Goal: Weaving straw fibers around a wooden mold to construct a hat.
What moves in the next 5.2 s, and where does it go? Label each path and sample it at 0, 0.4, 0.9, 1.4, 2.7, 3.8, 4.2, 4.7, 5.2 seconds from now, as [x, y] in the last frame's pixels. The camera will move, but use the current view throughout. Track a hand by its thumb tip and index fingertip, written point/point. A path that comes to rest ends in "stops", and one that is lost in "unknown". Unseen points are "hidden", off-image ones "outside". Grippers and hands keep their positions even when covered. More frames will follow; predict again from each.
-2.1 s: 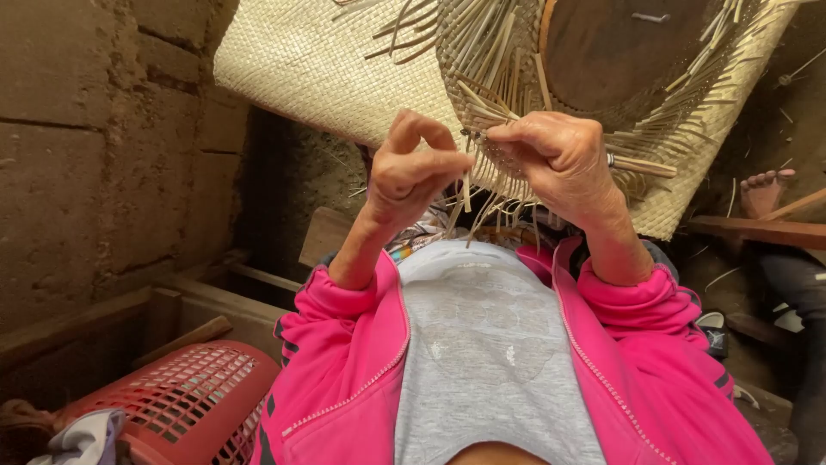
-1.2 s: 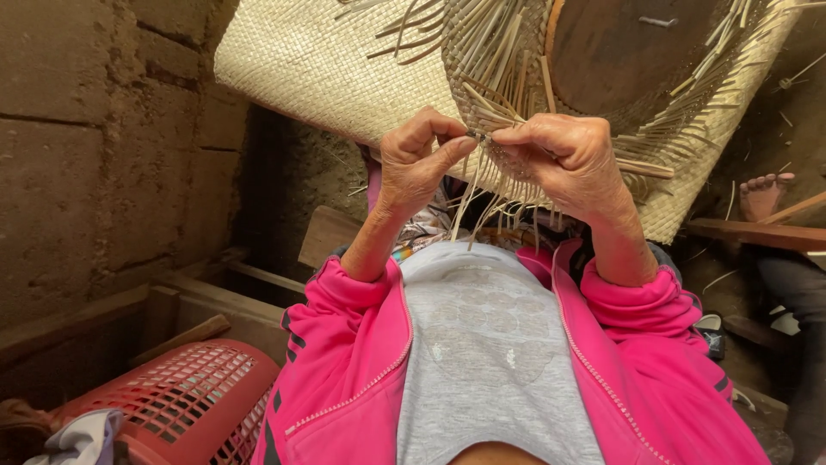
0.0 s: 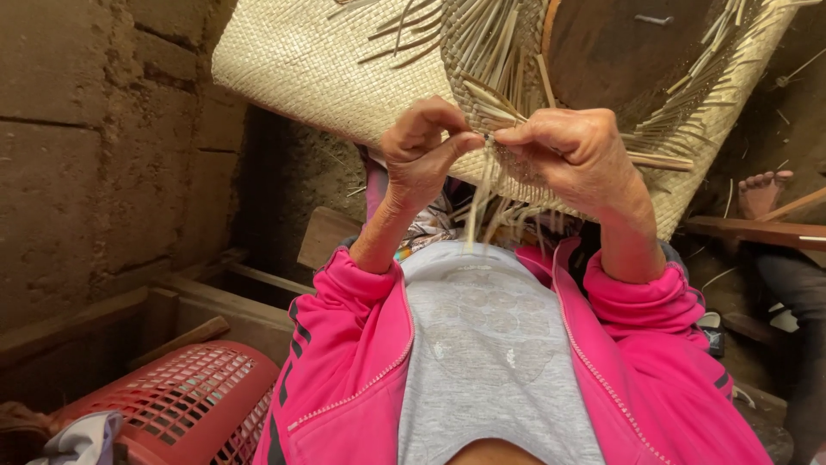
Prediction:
wooden-handled weaving tool: [632, 158] [629, 165] [630, 163] [638, 168] [654, 212] [640, 191] [634, 167] [630, 182] [630, 180]
left hand: [484, 137]/[470, 122] [487, 145]/[479, 137] [475, 140]/[472, 145] [483, 128]/[466, 155] [493, 136]/[481, 132] [464, 129]/[473, 137] [462, 123]/[475, 137] [463, 120]/[470, 144] [484, 141]/[473, 147]
right hand: [507, 142]/[498, 144] [504, 148]/[491, 150] [508, 139]/[488, 144] [526, 143]/[495, 144] [565, 164]/[534, 145] [531, 164]/[502, 151] [520, 146]/[496, 150] [521, 153]/[496, 155] [515, 152]/[492, 152]

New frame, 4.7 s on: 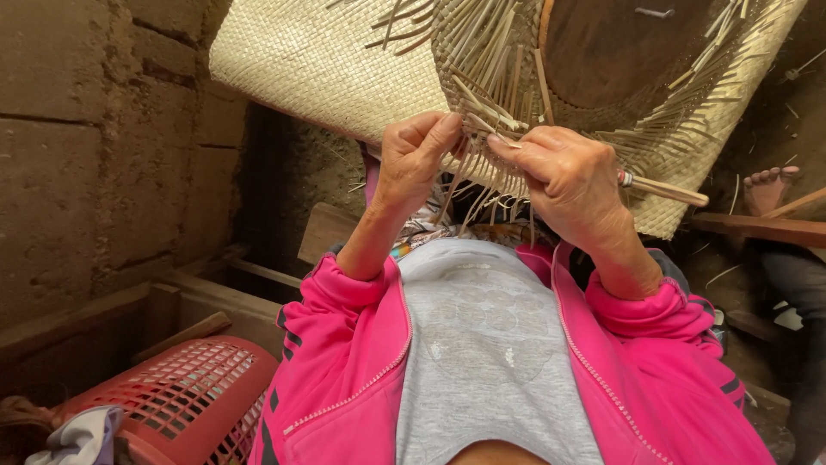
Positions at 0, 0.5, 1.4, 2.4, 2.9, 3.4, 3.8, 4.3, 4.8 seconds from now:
wooden-handled weaving tool: [630, 180] [630, 177] [614, 162] [617, 160] [618, 161] [624, 161] [622, 158] [619, 169] [632, 189]
left hand: [460, 116]/[468, 141] [481, 137]/[471, 143] [470, 138]/[475, 139] [463, 173]/[469, 170] [472, 144]/[461, 135] [480, 142]/[471, 134] [482, 148]/[478, 141] [494, 159]/[485, 127] [480, 139]/[470, 129]
right hand: [520, 150]/[494, 152] [513, 148]/[489, 148] [501, 139]/[485, 144] [501, 143]/[498, 144] [499, 144]/[496, 144] [501, 144]/[498, 144] [505, 145]/[492, 146] [514, 145]/[488, 140] [538, 159]/[490, 143]

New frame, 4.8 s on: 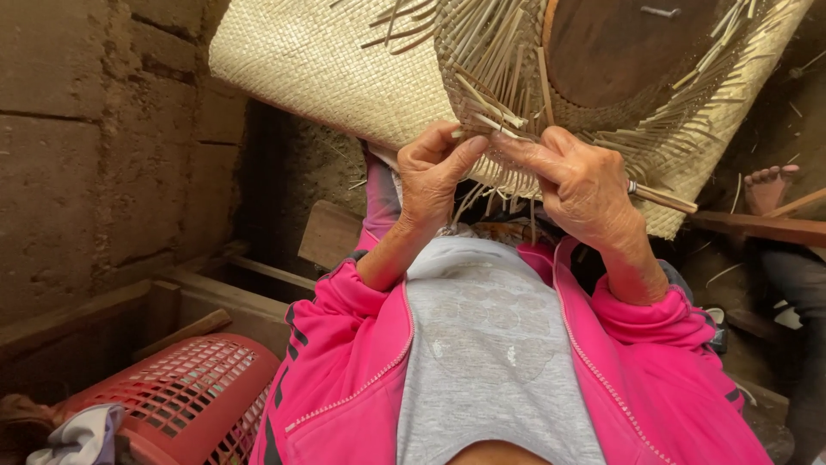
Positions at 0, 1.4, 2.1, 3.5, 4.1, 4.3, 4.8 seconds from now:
wooden-handled weaving tool: [636, 189] [642, 187] [636, 170] [628, 155] stops
left hand: [483, 137]/[472, 127] [472, 125]/[481, 134] [471, 125]/[479, 142] [450, 135]/[463, 114] [469, 146]/[478, 142] [479, 198]/[483, 195] [472, 146]/[466, 142]
right hand: [542, 157]/[493, 141] [533, 158]/[503, 151] [526, 149]/[494, 149] [514, 143]/[499, 148] [506, 142]/[497, 143] stops

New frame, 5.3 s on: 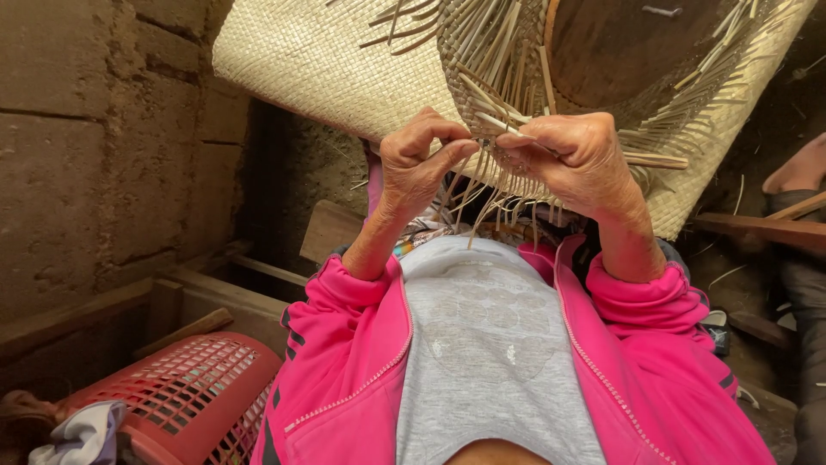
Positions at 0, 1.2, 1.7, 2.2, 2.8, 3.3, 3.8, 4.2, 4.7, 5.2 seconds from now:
wooden-handled weaving tool: [627, 158] [658, 208] [670, 214] [644, 187] [642, 189] [633, 171] [634, 185] [654, 146] [633, 155] [634, 157]
left hand: [480, 142]/[471, 139] [489, 138]/[479, 133] [496, 132]/[484, 136] [479, 133]/[482, 145] [479, 125]/[488, 130] [484, 127]/[493, 131] [475, 126]/[483, 151] [477, 139]/[479, 151] [469, 145]/[468, 126] [486, 211]/[488, 204]
right hand: [503, 145]/[500, 145] [566, 165]/[527, 150] [572, 170]/[543, 152] [538, 162]/[504, 151] [532, 159]/[502, 152] [529, 155]/[499, 153] [522, 156]/[493, 152] [524, 138]/[499, 152] [512, 144]/[502, 148] [512, 141]/[505, 146]

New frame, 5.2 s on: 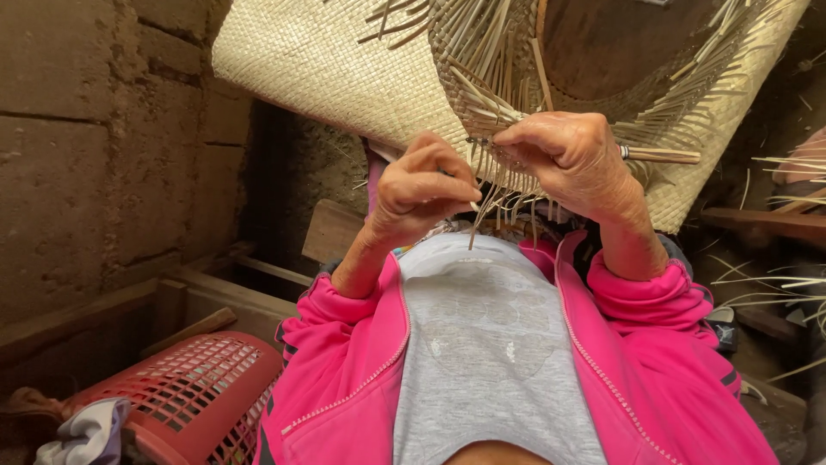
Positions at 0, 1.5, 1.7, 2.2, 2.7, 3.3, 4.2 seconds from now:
wooden-handled weaving tool: [629, 152] [637, 151] [635, 154] [647, 169] [642, 188] [672, 201] [648, 188]
left hand: [481, 208]/[483, 201] [486, 146]/[463, 131] [477, 125]/[491, 123] [478, 133]/[469, 153] [500, 143]/[489, 133] [483, 134]/[481, 142] [480, 130]/[487, 138]
right hand: [508, 139]/[500, 143] [510, 141]/[497, 146] [512, 144]/[498, 147] [543, 153]/[491, 137] [548, 157]/[502, 140] [580, 165]/[536, 145] [539, 158]/[503, 148]

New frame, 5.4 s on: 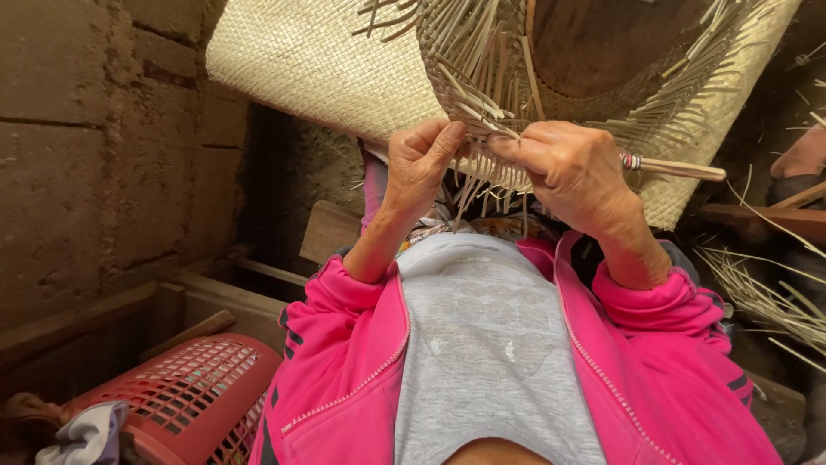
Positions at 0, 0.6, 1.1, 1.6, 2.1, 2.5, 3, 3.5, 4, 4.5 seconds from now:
wooden-handled weaving tool: [638, 163] [623, 170] [634, 131] [619, 142] [616, 146] [615, 143] [616, 144] [617, 144] [624, 146] [648, 165]
left hand: [458, 124]/[471, 135] [462, 126]/[470, 147] [466, 136]/[472, 146] [462, 148]/[468, 143] [474, 186]/[476, 184] [466, 152]/[463, 148] [466, 144]/[462, 142] [485, 156]/[475, 155] [478, 138]/[472, 146] [475, 129]/[468, 158]
right hand: [521, 146]/[501, 154] [511, 149]/[488, 156] [509, 134]/[492, 151] [498, 143]/[493, 149] [496, 142]/[491, 144] [496, 144]/[493, 144] [495, 146]/[494, 146] [498, 145]/[492, 151] [508, 141]/[485, 145] [542, 148]/[494, 140]

